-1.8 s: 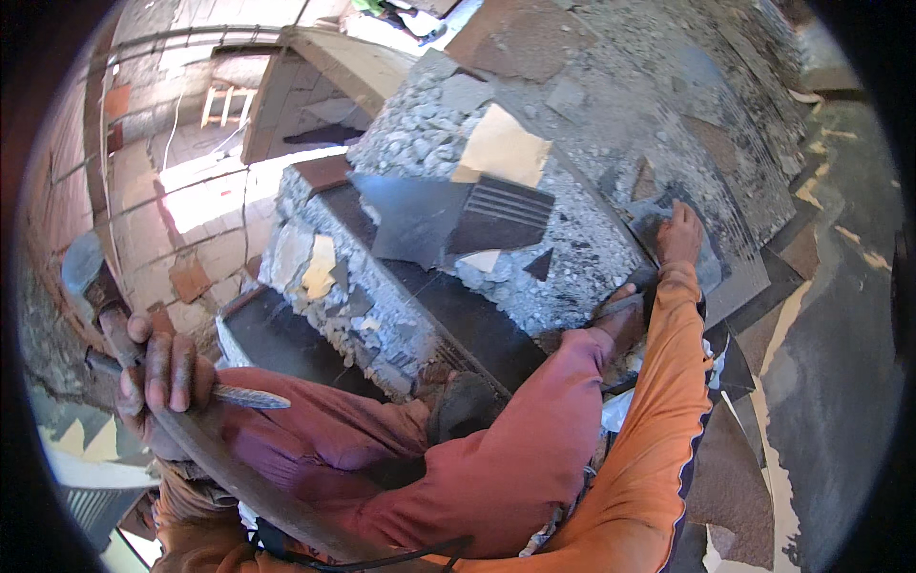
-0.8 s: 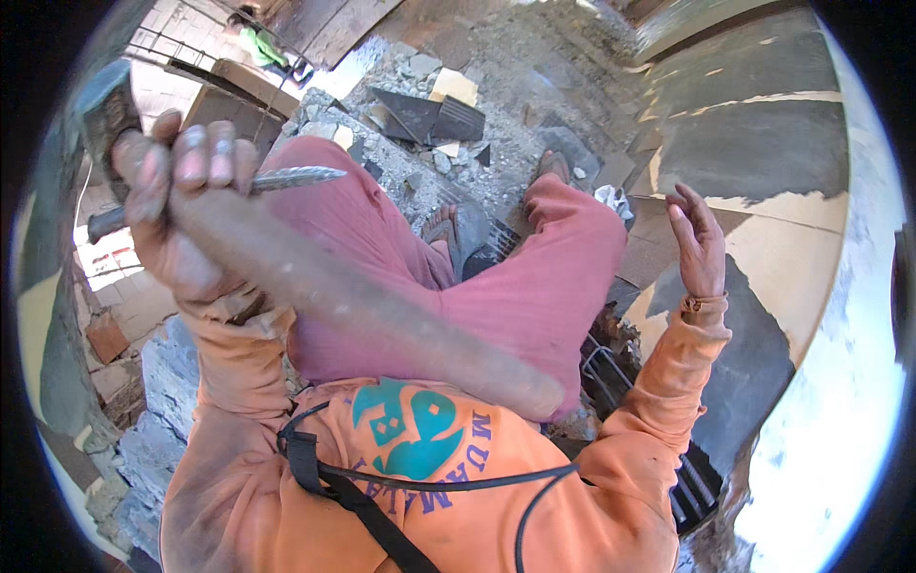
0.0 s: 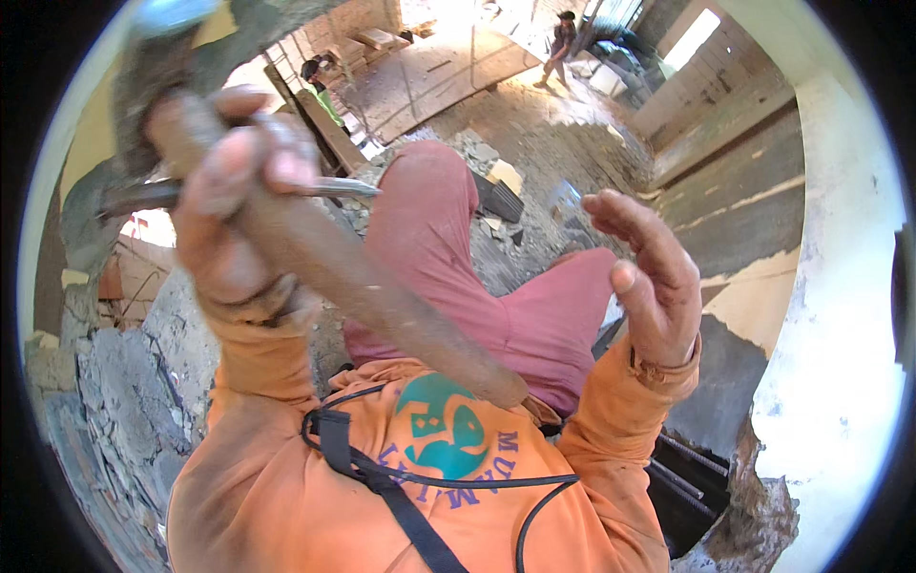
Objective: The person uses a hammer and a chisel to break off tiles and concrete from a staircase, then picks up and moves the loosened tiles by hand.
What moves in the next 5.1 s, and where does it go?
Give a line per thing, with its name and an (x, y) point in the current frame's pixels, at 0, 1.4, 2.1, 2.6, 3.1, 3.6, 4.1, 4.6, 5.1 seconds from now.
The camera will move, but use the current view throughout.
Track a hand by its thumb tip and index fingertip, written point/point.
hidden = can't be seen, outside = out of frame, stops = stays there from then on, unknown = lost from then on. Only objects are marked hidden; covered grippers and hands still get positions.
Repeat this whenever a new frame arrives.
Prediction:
wooden-handled hammer: (293, 236) (458, 115) (265, 205) (271, 232) (262, 297) (230, 338) (241, 340) (242, 331) (240, 332)
steel chisel: (236, 189) (244, 384) (250, 403) (226, 332) (187, 332) (183, 336) (188, 332) stops
left hand: (217, 160)/(268, 89) (259, 367)/(241, 342) (263, 383)/(244, 362) (236, 321)/(223, 294) (191, 319)/(177, 304) (186, 324)/(176, 311) (194, 319)/(180, 309) (192, 327)/(185, 320) (195, 327)/(186, 317)
right hand: (609, 268)/(611, 201) (437, 123)/(444, 90) (270, 212)/(260, 202) (256, 240)/(260, 226) (241, 291)/(246, 287) (208, 324)/(214, 321) (219, 323)/(227, 326) (220, 304)/(228, 308) (218, 315)/(224, 318)

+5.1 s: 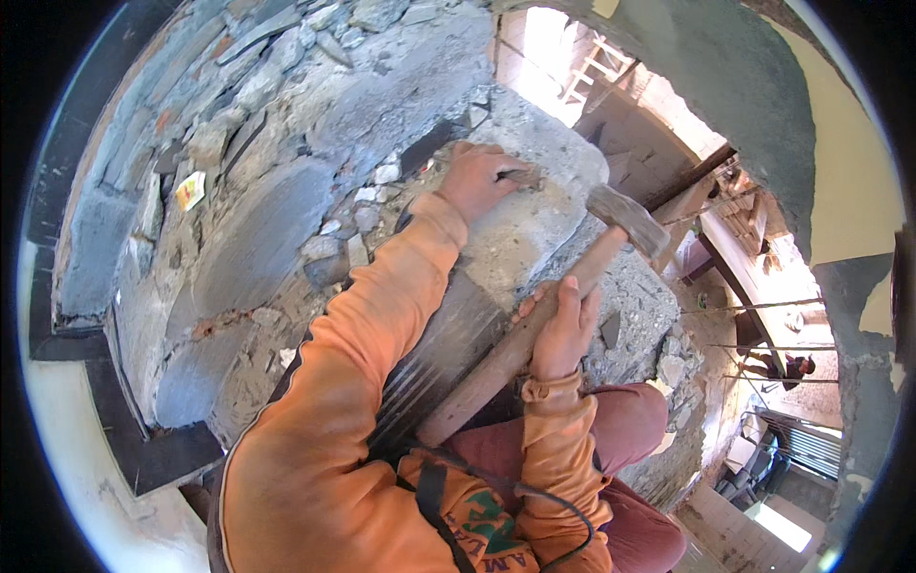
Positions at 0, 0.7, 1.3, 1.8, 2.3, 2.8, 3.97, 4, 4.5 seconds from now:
wooden-handled hammer: (544, 312) (548, 320) (577, 315) (562, 314) (550, 264) (573, 283) (564, 313) (565, 314) (557, 334)
steel chisel: (504, 173) (489, 164) (503, 151) (513, 161) (528, 122) (508, 104) (504, 202) (500, 191) (497, 175)
left hand: (509, 184)/(519, 168) (502, 174)/(517, 155) (516, 146)/(531, 146) (530, 169)/(541, 166) (553, 140)/(561, 130) (518, 121)/(532, 100) (529, 207)/(568, 187) (519, 195)/(556, 172) (505, 183)/(534, 160)
right hand: (560, 273)/(554, 275) (561, 292)/(555, 291) (595, 289)/(589, 283) (581, 289)/(575, 283) (576, 236)/(575, 234) (589, 246)/(580, 251) (585, 276)/(577, 275) (585, 277)/(577, 276) (578, 294)/(569, 293)

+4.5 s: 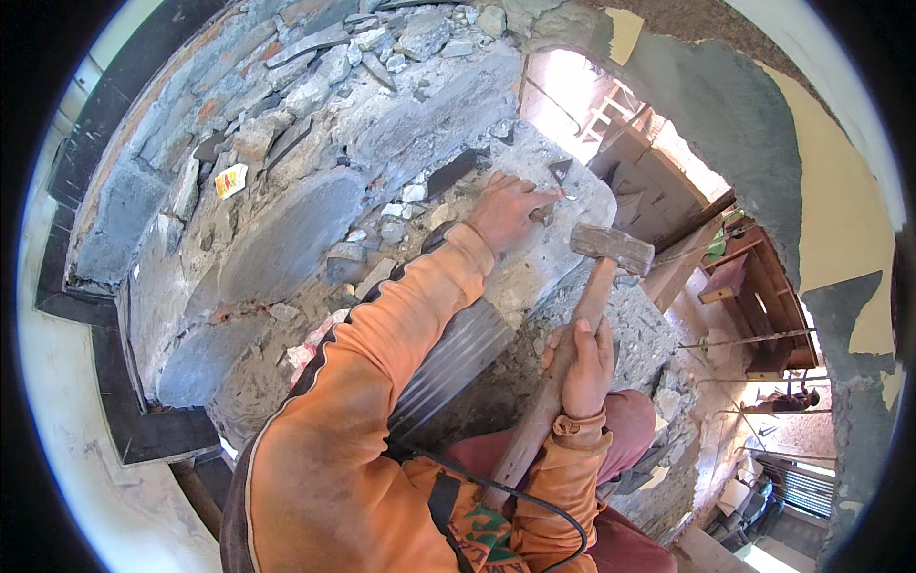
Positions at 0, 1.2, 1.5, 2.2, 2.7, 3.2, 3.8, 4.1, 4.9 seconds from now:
wooden-handled hammer: (564, 355) (540, 336) (564, 357) (540, 346) (544, 351) (552, 335) (567, 380) (555, 393) (546, 387)
steel chisel: (521, 206) (523, 206) (515, 219) (517, 207) (512, 215) (504, 210) (513, 212) (489, 222) (564, 193)
left hand: (527, 214)/(557, 196) (537, 225)/(552, 204) (525, 242)/(544, 221) (527, 225)/(538, 210) (520, 232)/(531, 219) (492, 226)/(518, 202) (517, 228)/(519, 215) (492, 242)/(503, 235) (593, 198)/(608, 187)
right hand: (586, 320)/(578, 318) (559, 304)/(550, 309) (587, 325)/(577, 328) (569, 317)/(554, 319) (564, 313)/(552, 318) (567, 296)/(574, 298) (581, 336)/(572, 347) (565, 343)/(564, 348) (562, 336)/(561, 342)

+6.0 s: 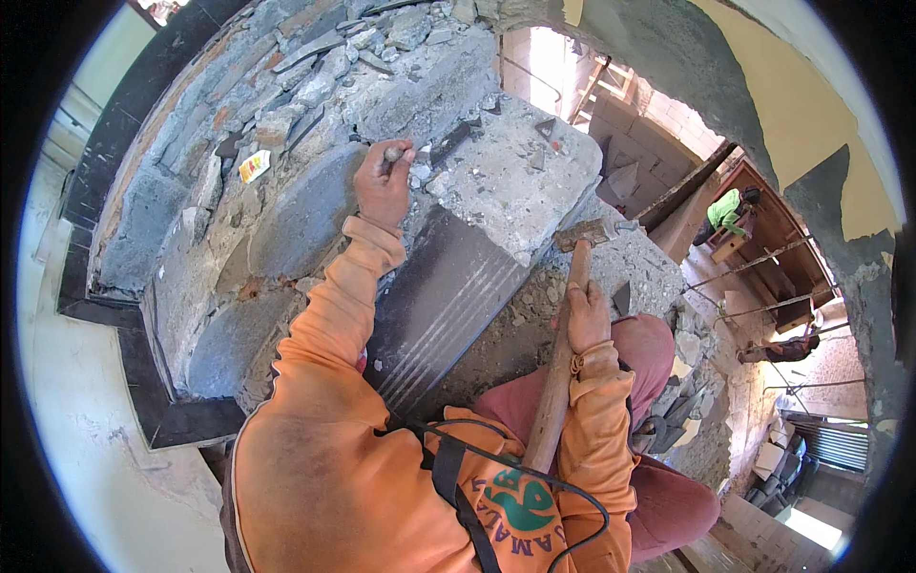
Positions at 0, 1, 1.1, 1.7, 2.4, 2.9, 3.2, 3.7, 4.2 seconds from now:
wooden-handled hammer: (565, 337) (580, 334) (574, 326) (366, 258) (399, 213) (383, 230) (377, 228) (397, 227) (420, 220)
steel chisel: (388, 160) (368, 188) (377, 185) (404, 176) (414, 162) (413, 162) (406, 166) (421, 163) hidden
left hand: (408, 151)/(404, 145) (386, 180)/(377, 178) (390, 178)/(382, 176) (415, 170)/(408, 160) (420, 171)/(410, 160) (423, 183)/(419, 169) (412, 171)/(406, 162) (426, 180)/(420, 163) (439, 179)/(435, 165)
right hand: (572, 285)/(569, 294) (576, 308)/(583, 295) (566, 309)/(583, 285) (403, 279)/(348, 239) (434, 236)/(376, 211) (425, 251)/(359, 221) (411, 249)/(351, 218) (429, 235)/(365, 210) (437, 238)/(397, 188)

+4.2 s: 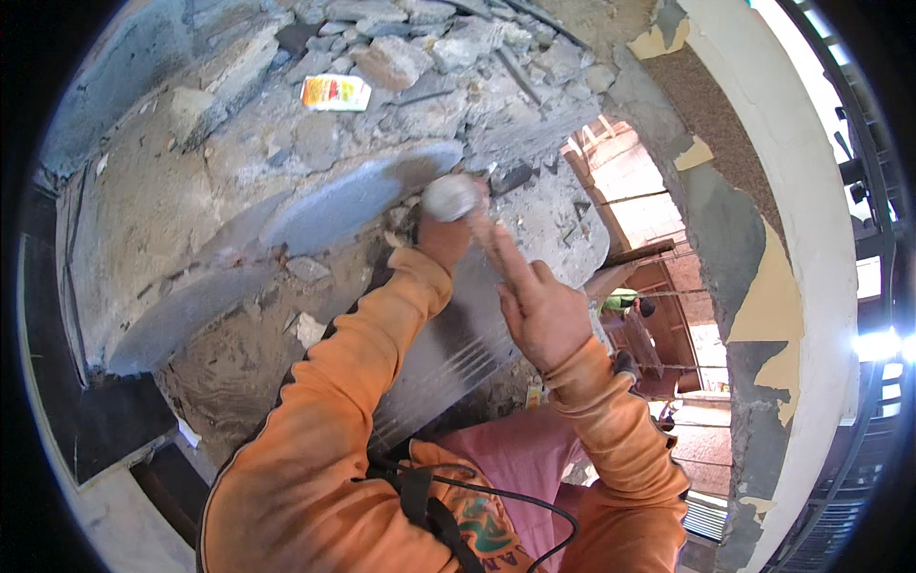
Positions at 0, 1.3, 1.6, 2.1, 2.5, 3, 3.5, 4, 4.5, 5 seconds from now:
wooden-handled hammer: (508, 272) (480, 239) (495, 245) (557, 324) (515, 306) (496, 244) (522, 367) (480, 386) (479, 375) (479, 375)
steel chisel: hidden hidden hidden (472, 201) (454, 187) (457, 190) (460, 192) (458, 197) (517, 266) (524, 216)
left hand: (489, 213)/(489, 195) (475, 193)/(470, 180) (475, 202)/(472, 181) (486, 207)/(481, 191) (470, 190)/(459, 179) (482, 209)/(485, 190) (487, 195)/(476, 182) (474, 195)/(477, 189) (526, 300)/(560, 268) (496, 258)/(498, 217)
right hand: (510, 293)/(503, 231) (508, 291)/(458, 232) (518, 285)/(476, 229) (546, 352)/(573, 302) (515, 341)/(520, 283) (517, 290)/(481, 231) (517, 373)/(537, 329) (486, 354)/(490, 316) (536, 297)/(525, 279) (557, 244)/(547, 233)

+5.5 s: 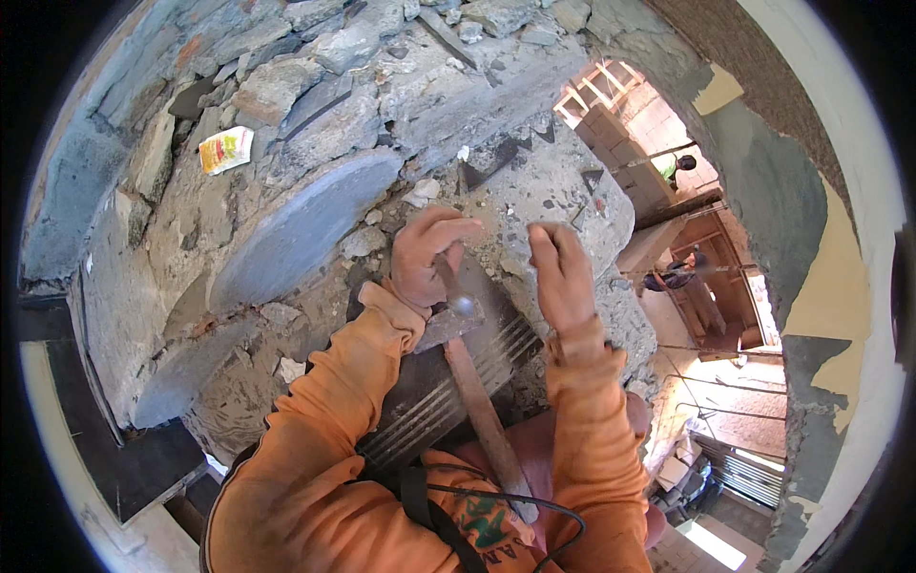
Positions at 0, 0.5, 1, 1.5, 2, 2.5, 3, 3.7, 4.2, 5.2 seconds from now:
wooden-handled hammer: (478, 401) (478, 401) (478, 401) (478, 401) (478, 401) (478, 401) (478, 401) (478, 401) (478, 401) (498, 404)
steel chisel: (449, 281) (457, 279) (457, 268) (434, 268) (452, 282) (448, 285) (489, 300) (515, 320) (501, 256) (543, 195)
dark broken tile shard: (488, 163) (488, 163) (500, 165) (599, 342) hidden hidden hidden hidden hidden hidden
left hand: (456, 245)/(474, 225) (459, 242)/(472, 225) (456, 235)/(468, 218) (442, 222)/(459, 205) (452, 235)/(470, 217) (462, 256)/(471, 224) (486, 276)/(517, 245) (474, 307)/(503, 298) (479, 241)/(494, 235) (533, 191)/(543, 190)
right hand: (522, 234)/(523, 230) (468, 176)/(471, 201) (509, 197)/(515, 217) (619, 363)/(620, 366) (561, 164)/(570, 147) (550, 152)/(556, 138) (499, 344)/(501, 310) (545, 347)/(540, 318) (501, 277)/(502, 249) (491, 414)/(495, 413)

